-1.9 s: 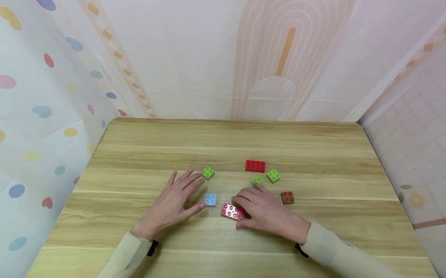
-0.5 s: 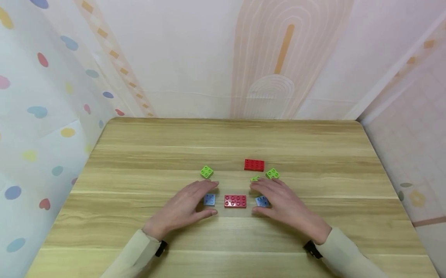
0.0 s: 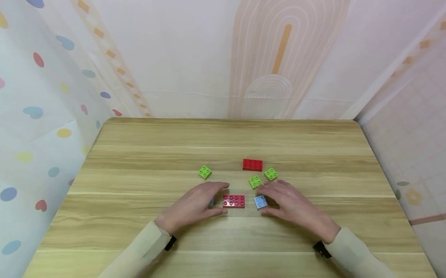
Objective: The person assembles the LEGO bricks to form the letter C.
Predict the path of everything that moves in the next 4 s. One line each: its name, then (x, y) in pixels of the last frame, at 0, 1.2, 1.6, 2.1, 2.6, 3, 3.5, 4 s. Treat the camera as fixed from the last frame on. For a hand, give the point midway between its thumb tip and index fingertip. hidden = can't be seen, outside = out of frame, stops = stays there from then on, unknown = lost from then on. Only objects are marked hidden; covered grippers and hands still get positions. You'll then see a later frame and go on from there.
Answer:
light blue 2x2 LEGO brick: (261, 202) (253, 199) (247, 198) (244, 199) stops
right hand: (248, 202) (238, 199) (233, 197) (230, 199) stops

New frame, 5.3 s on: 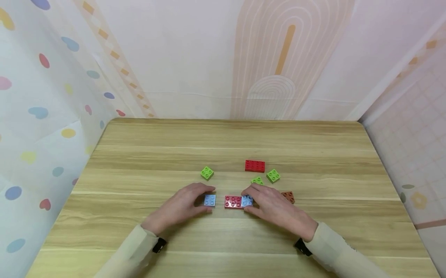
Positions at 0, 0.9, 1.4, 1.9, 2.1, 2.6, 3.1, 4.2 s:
light blue 2x2 LEGO brick: (210, 201) (212, 199) (215, 197) (220, 199) (221, 199) stops
left hand: (203, 198) (202, 198) (206, 197) (210, 199) (212, 199) (213, 199) stops

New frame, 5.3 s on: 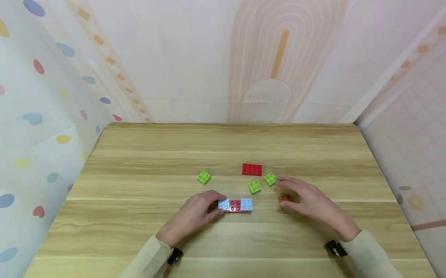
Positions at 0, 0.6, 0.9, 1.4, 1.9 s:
brown 2x2 LEGO brick: (284, 200) (285, 200) (285, 199) (280, 194) (270, 188)
right hand: (267, 193) (271, 199) (272, 199) (267, 193) (259, 188)

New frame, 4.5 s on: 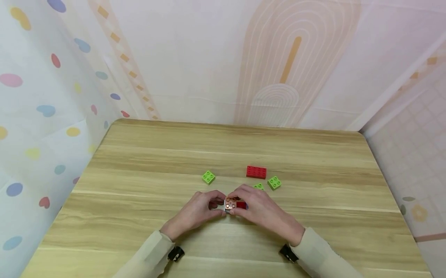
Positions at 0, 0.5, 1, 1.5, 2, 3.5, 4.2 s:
left hand: (217, 206) (217, 206) (217, 207) (217, 207) (217, 206) (213, 202) (201, 179)
right hand: (219, 203) (219, 205) (219, 205) (219, 205) (220, 204) (239, 205) (240, 206)

